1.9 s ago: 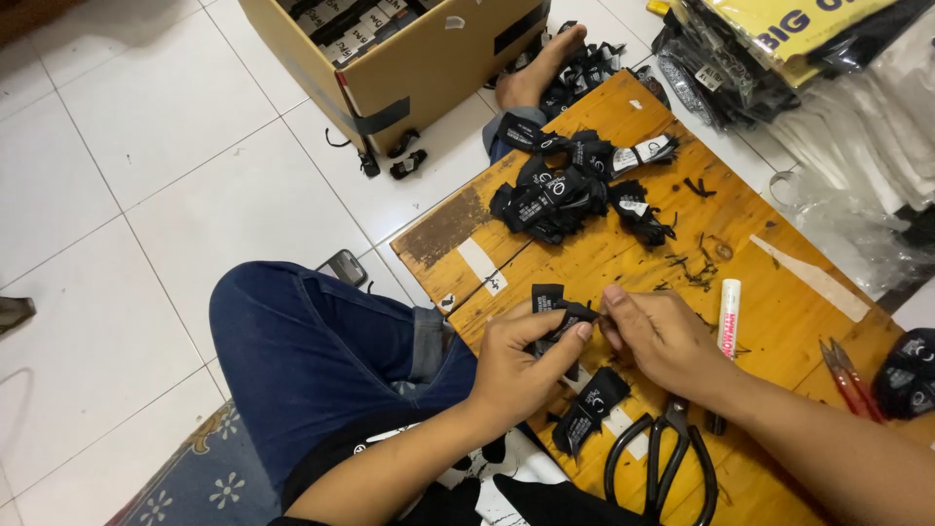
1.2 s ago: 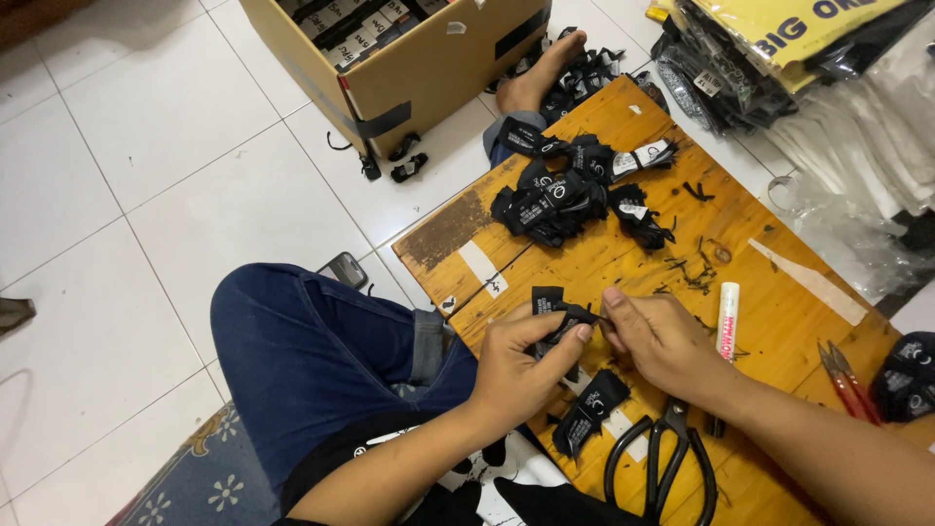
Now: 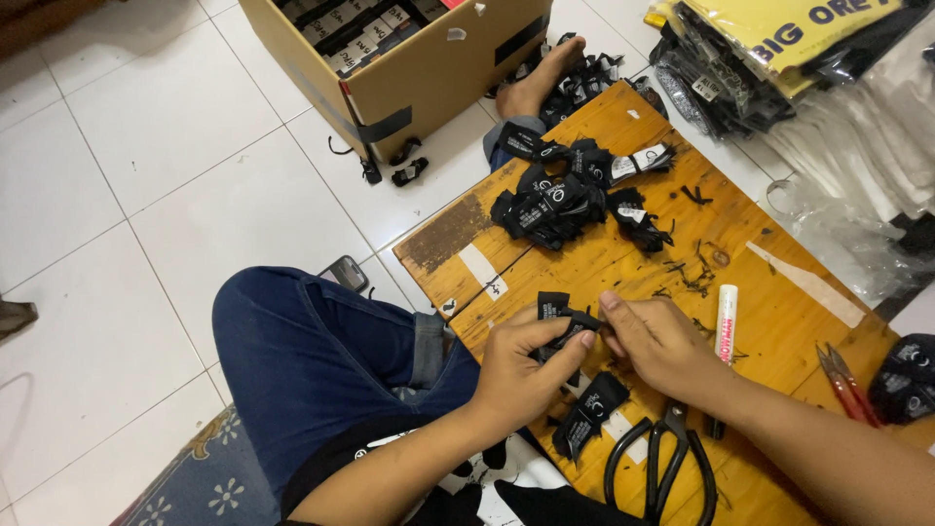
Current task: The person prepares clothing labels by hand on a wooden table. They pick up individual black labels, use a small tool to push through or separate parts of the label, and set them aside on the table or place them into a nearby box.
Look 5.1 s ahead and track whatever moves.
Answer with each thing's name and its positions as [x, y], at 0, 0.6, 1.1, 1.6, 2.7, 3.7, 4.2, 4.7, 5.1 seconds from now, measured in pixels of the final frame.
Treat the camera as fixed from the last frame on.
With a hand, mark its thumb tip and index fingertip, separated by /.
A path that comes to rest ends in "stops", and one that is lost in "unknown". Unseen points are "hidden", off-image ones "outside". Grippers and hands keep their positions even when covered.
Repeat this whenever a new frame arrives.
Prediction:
left hand: [590, 331]/[589, 352] [591, 332]/[589, 354] [591, 333]/[585, 355] [595, 336]/[603, 338] [591, 332]/[592, 345] [596, 338]/[603, 343] stops

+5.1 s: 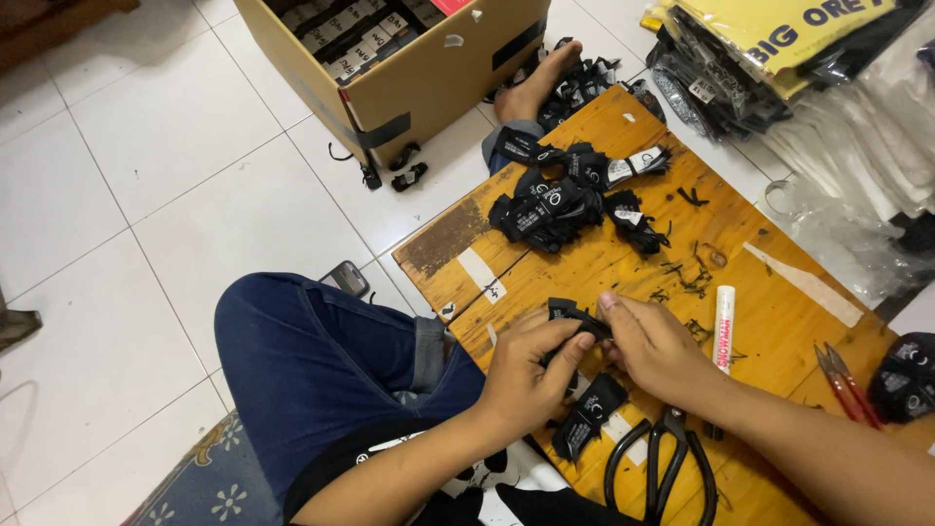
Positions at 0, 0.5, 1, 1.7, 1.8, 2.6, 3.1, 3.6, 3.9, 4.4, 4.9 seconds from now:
bundle of black clothing labels: [568, 320] [563, 320] [567, 329] [571, 329] [571, 329] [572, 329] [565, 320] [566, 322] [546, 322] [551, 320] [560, 324]
small black thread snips: hidden [609, 317] [645, 326] [651, 337] [652, 341] [659, 323] [690, 288] [654, 312] [648, 325] [637, 345] [634, 322]
left hand: [591, 336]/[598, 341] [582, 329]/[575, 361] [546, 324]/[589, 302] [574, 337]/[567, 273] [574, 338]/[561, 271] [574, 337]/[560, 271] [564, 332]/[551, 267] [563, 329]/[590, 322] [539, 316]/[565, 295] [552, 318]/[567, 290] [575, 336]/[586, 306]
right hand: [603, 300]/[613, 347] [622, 283]/[604, 336] [591, 330]/[596, 325] [591, 345]/[600, 340] [589, 351]/[597, 349] [607, 343]/[604, 314] [657, 286]/[637, 260] [601, 314]/[614, 313] [565, 378]/[563, 341] [578, 354]/[578, 345] [586, 349]/[593, 353]

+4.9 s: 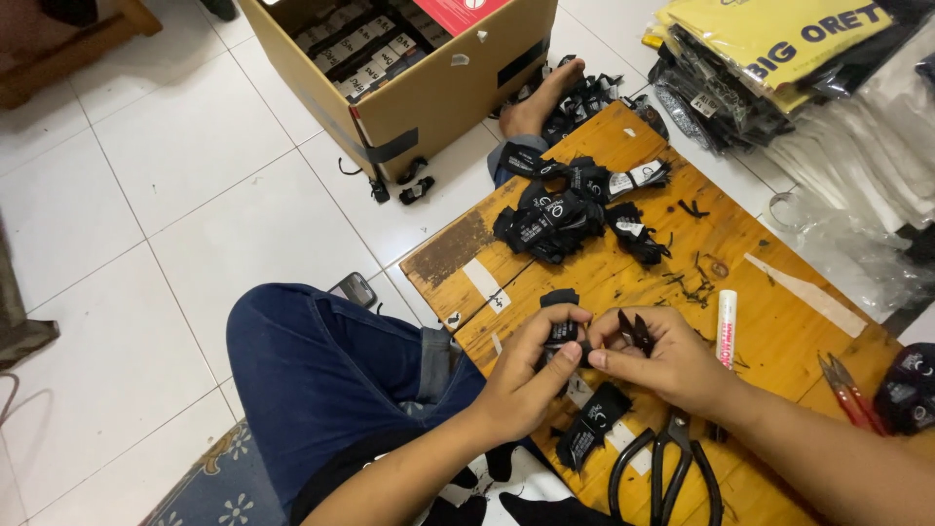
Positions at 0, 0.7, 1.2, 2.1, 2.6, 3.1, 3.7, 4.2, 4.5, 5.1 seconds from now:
small black thread snips: [636, 332] [644, 341] [639, 328] [596, 336] [593, 334] [594, 334] [597, 339] [599, 341] hidden hidden
left hand: [577, 344]/[588, 315] [592, 358]/[591, 361] [576, 343]/[588, 344] [583, 338]/[592, 351] [583, 334]/[591, 344] [579, 333]/[590, 341] [581, 340]/[593, 338] [586, 343]/[600, 345] stops
right hand: [588, 358]/[595, 362] [600, 342]/[596, 340] [598, 340]/[588, 332] [602, 312]/[612, 367] stops

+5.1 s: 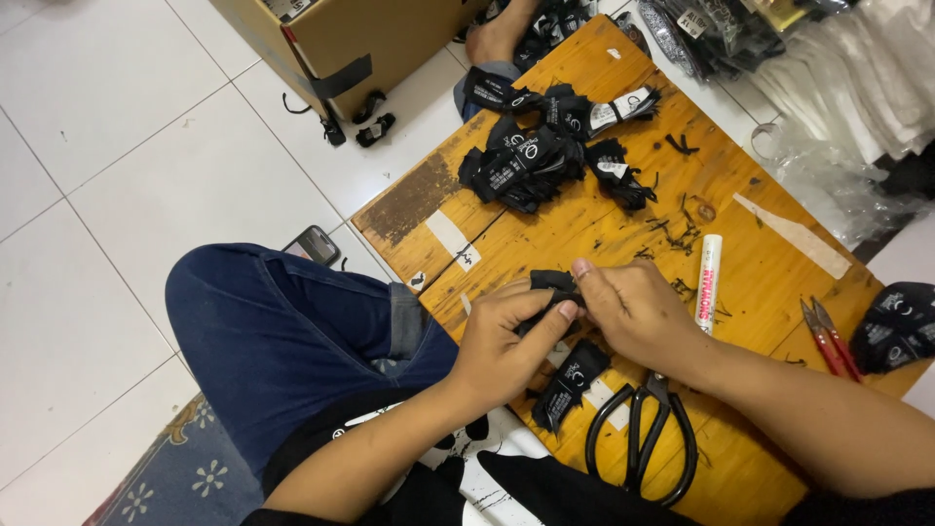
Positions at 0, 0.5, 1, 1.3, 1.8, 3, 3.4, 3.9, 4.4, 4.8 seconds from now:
small black thread snips: hidden hidden hidden [604, 287] [631, 293] hidden hidden [607, 277] [625, 284] [622, 279]
left hand: [570, 303]/[586, 309] [569, 307]/[580, 317] [573, 310]/[579, 320] [562, 289]/[574, 311] [552, 294]/[581, 294] [574, 308]/[584, 316] [569, 306]/[581, 316] [546, 290]/[569, 297] [537, 286]/[572, 256] [545, 304]/[551, 243]
right hand: [584, 264]/[599, 331] [585, 266]/[599, 327] [586, 262]/[593, 326] [609, 245]/[596, 316] [570, 298]/[569, 284] [585, 265]/[600, 334] [588, 267]/[607, 337] [616, 249]/[577, 294] [569, 285]/[571, 279] [562, 277]/[560, 271]

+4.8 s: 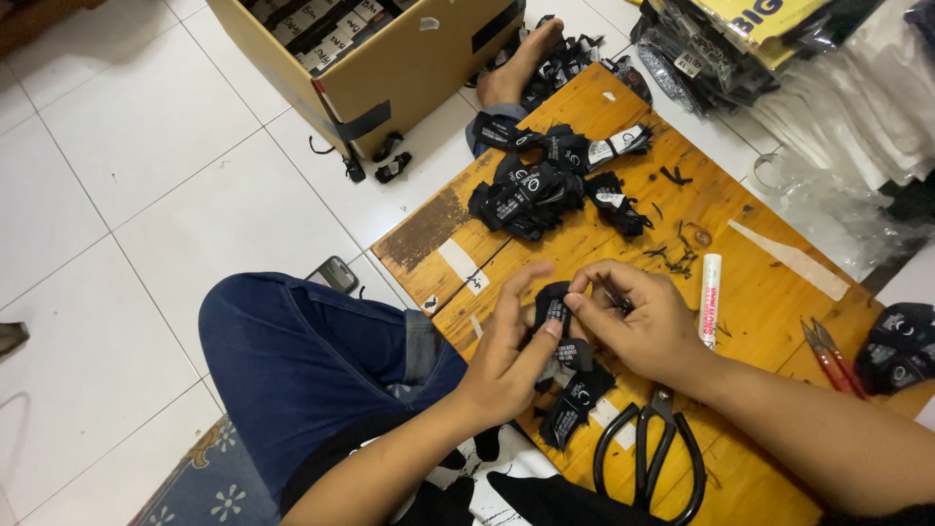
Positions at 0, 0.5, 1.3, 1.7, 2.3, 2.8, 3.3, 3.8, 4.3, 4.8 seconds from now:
bundle of black clothing labels: [557, 321] [542, 314] stops
small black thread snips: [619, 302] [607, 327] [628, 319] [627, 312] [628, 297] [580, 309] stops
left hand: [548, 326]/[552, 270] [519, 303]/[546, 288] [563, 320]/[571, 305] [564, 322]/[569, 328] [552, 306]/[564, 322] [557, 306]/[565, 318] stops
right hand: [564, 301]/[562, 295] [554, 343]/[564, 333] [570, 315]/[569, 307] [570, 311]/[569, 304] [645, 256]/[600, 308] [582, 277]/[586, 344] [581, 275]/[594, 347] [582, 275]/[587, 345] stops

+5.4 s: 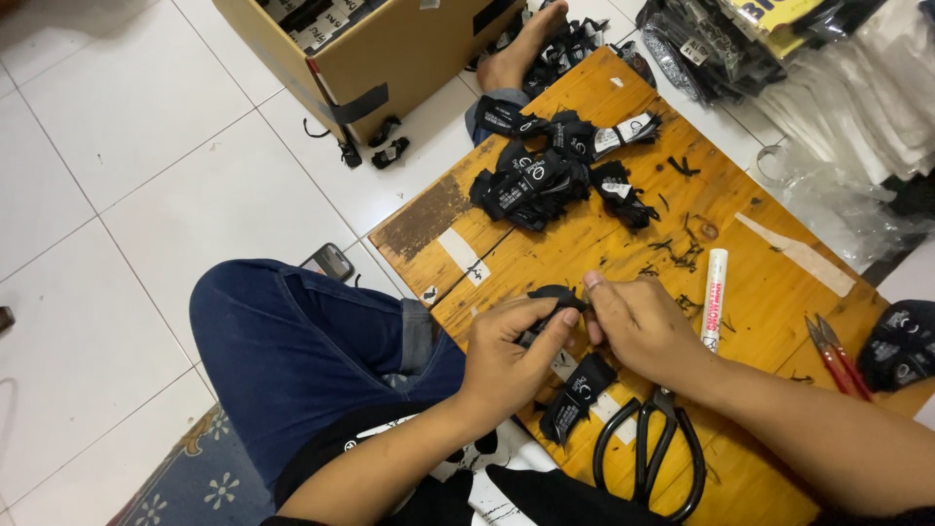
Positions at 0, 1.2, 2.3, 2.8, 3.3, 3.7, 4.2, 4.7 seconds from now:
left hand: [573, 309]/[581, 313] [582, 312]/[589, 319] [589, 316]/[594, 318] [593, 316]/[600, 316] [589, 318]/[595, 317] [590, 320]/[593, 324] [585, 318]/[589, 316] [583, 316]/[582, 325]

